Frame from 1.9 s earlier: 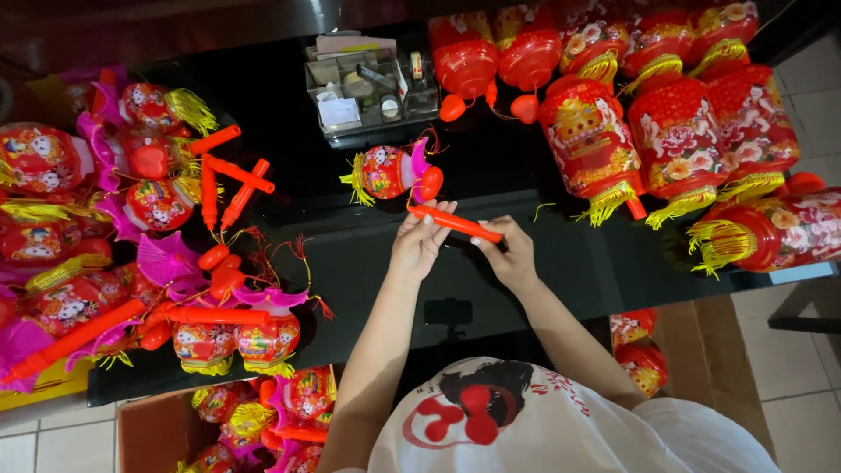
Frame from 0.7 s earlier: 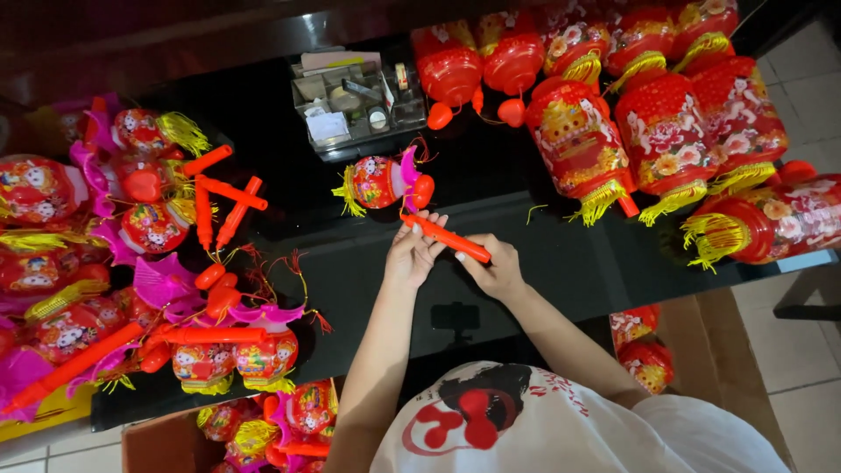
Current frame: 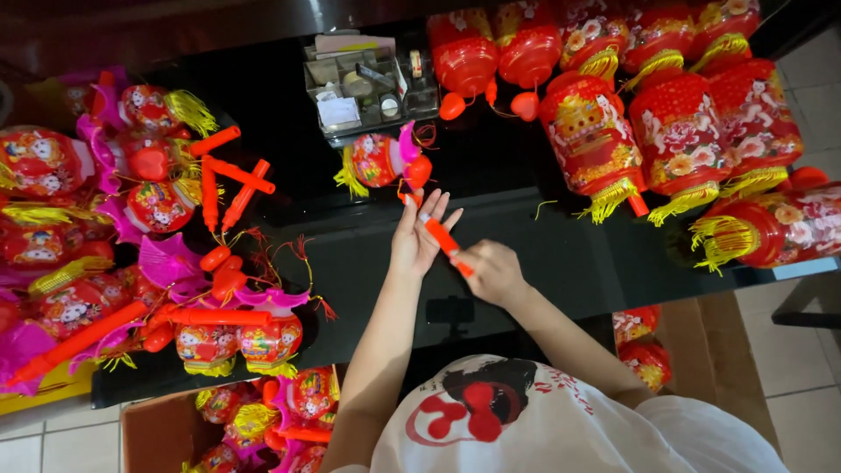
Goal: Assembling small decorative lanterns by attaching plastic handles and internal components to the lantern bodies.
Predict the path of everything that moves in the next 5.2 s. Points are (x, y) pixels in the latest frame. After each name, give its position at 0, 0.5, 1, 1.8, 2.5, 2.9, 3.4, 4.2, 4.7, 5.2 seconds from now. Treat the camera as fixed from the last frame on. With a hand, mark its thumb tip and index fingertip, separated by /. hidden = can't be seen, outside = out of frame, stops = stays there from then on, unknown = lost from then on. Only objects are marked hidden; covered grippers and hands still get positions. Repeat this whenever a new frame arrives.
small red lantern with pink roof: (376, 160) (363, 155) (357, 166) stops
red plastic handle tube: (447, 244) (423, 281) (470, 174) (467, 208) (490, 198) (472, 229) (458, 235) (460, 230) (462, 231) (456, 228)
blue and white battery: hidden (414, 228) (423, 232) (457, 208) (466, 193) stops
blue and white battery: hidden hidden (431, 243) (447, 228) (463, 215) (458, 216) stops
left hand: (411, 199)/(423, 192) (400, 199)/(418, 192) (423, 201)/(441, 199) (417, 199)/(429, 190) (443, 210)/(444, 201) (431, 207)/(431, 204) (422, 205)/(424, 198) (425, 209)/(428, 194) (433, 212)/(430, 195) (427, 211)/(423, 197)
right hand: (462, 258)/(453, 252) (418, 279)/(414, 269) (482, 158)/(480, 148) (456, 220)/(462, 203) (474, 193)/(478, 182) (459, 241)/(467, 227) (456, 240)/(455, 237) (461, 238)/(461, 228) (464, 241)/(463, 230) (454, 240)/(462, 225)

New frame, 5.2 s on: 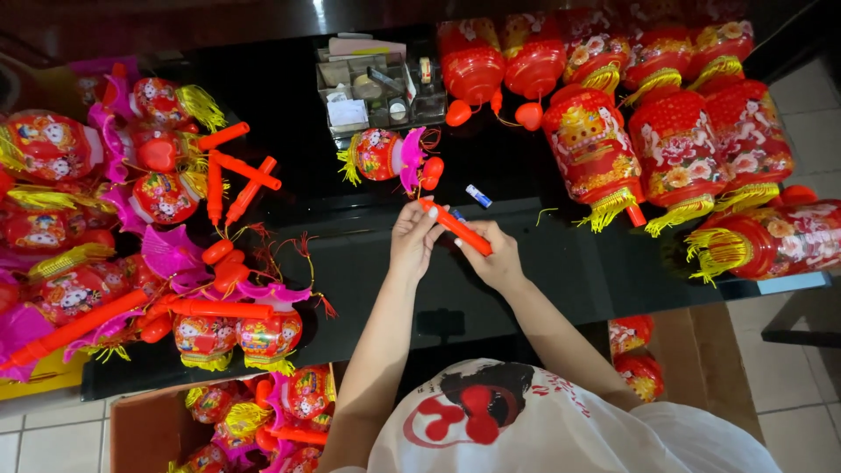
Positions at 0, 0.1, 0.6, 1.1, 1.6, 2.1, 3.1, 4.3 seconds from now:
small red lantern with pink roof: (380, 155) (380, 155) (380, 155) (380, 155) (380, 155) (380, 155) (466, 290) (400, 293)
red plastic handle tube: (461, 230) (462, 230) (464, 228) (466, 227) (464, 226) (465, 227) (493, 217) (489, 306)
left hand: (434, 212)/(430, 198) (434, 212)/(432, 196) (440, 211)/(435, 195) (443, 212)/(438, 198) (446, 215)/(440, 200) (447, 218)/(440, 200) (461, 320)/(437, 222) (417, 299)/(403, 263)
right hand: (459, 242)/(467, 227) (463, 240)/(467, 228) (461, 239)/(468, 228) (469, 231)/(466, 229) (468, 228)/(466, 227) (467, 235)/(465, 228) (510, 226)/(489, 226) (465, 297)/(457, 281)

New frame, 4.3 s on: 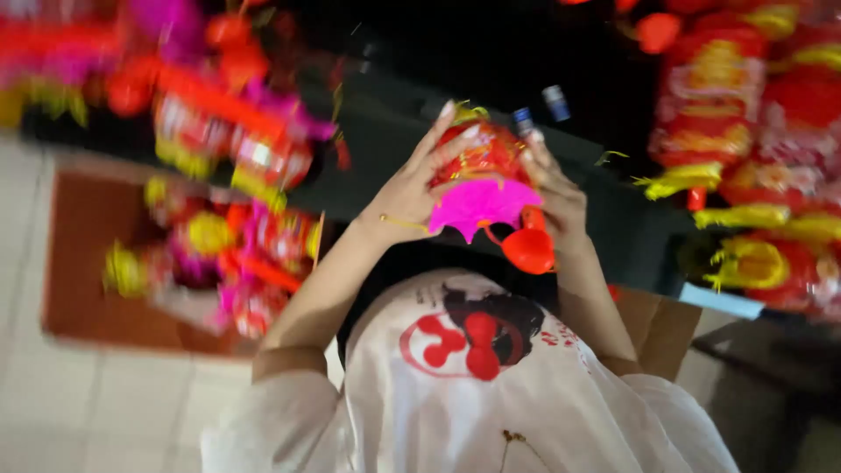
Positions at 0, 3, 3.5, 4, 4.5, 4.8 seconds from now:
small red lantern with pink roof: (481, 168) outside stops
small red lantern with pink roof, tassels and handle: hidden hidden (494, 107) (507, 145) (487, 141) (477, 106)
right hand: (510, 202)/(511, 182) (498, 132)/(526, 95) (618, 185)/(606, 108) (548, 153)/(573, 112) (550, 120)/(547, 99) (540, 114)/(537, 96)

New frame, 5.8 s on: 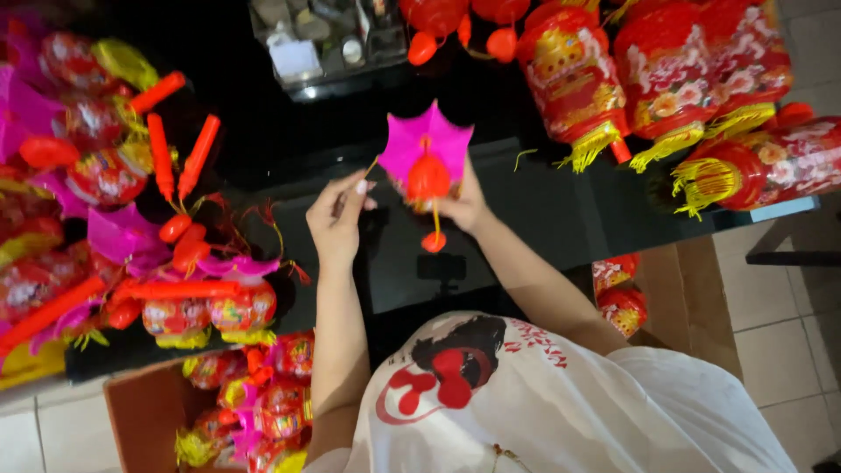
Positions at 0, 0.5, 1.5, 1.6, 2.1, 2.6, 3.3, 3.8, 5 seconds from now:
small red lantern with pink roof, tassels and handle: (427, 164) (444, 157) (441, 178) (439, 173) (370, 160) (363, 161) (372, 165) (410, 184) (422, 191)
left hand: (366, 186)/(359, 172) (435, 200)/(413, 187) (372, 198)/(366, 162) (387, 221)/(361, 143) (398, 193)/(349, 144) (388, 187)/(342, 154) (387, 198)/(355, 153) (435, 238)/(376, 152) (381, 239)/(353, 178)
right hand: (427, 209)/(438, 164) (445, 202)/(447, 180) (428, 181)/(418, 156) (425, 179)/(415, 154) (447, 164)/(412, 155) (460, 156)/(439, 151) (459, 158)/(437, 158) (432, 213)/(432, 178) (441, 225)/(442, 187)

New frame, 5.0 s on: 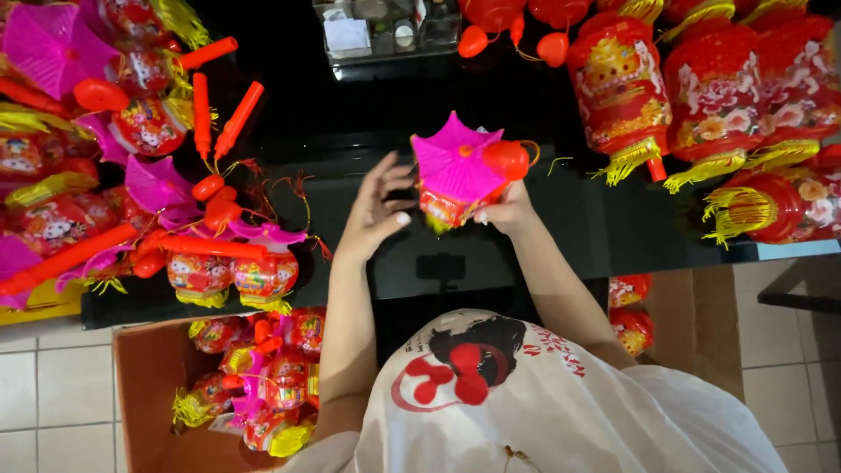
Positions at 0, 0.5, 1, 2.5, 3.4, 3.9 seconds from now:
small red lantern with pink roof, tassels and handle: (456, 181) (434, 185) (406, 158) (461, 178) (463, 163) (457, 173)
left hand: (412, 222)/(393, 159) (448, 240)/(429, 168) (428, 202)/(397, 150) (429, 208)/(410, 149) (522, 278)/(529, 274) (469, 226)/(417, 142)
right hand: (470, 218)/(477, 181) (461, 216)/(464, 174) (511, 161)/(482, 145) (470, 219)/(471, 181) (453, 233)/(451, 188) (464, 216)/(475, 157)

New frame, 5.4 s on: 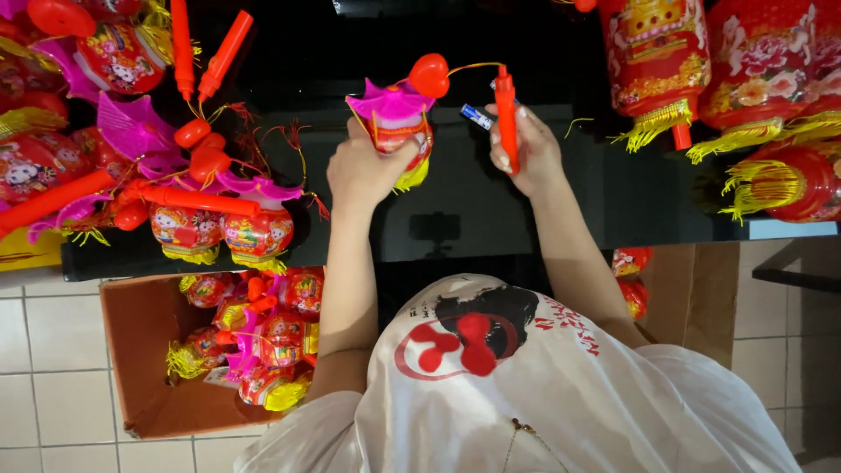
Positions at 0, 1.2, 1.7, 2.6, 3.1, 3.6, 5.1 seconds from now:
small red lantern with pink roof, tassels and handle: (396, 129) (391, 136) (376, 133) (359, 142) stops
left hand: (420, 145)/(373, 133) (451, 149)/(438, 125) (467, 102)/(481, 75) (448, 101)/(458, 82) (445, 101)/(456, 82) (447, 99)/(455, 80) (430, 94)/(443, 76)
right hand: (520, 107)/(491, 105) (516, 103)/(484, 109) (499, 118)/(478, 142) (485, 138)/(471, 136) (486, 138)/(478, 130) (491, 132)/(490, 118) (496, 132)/(496, 117)

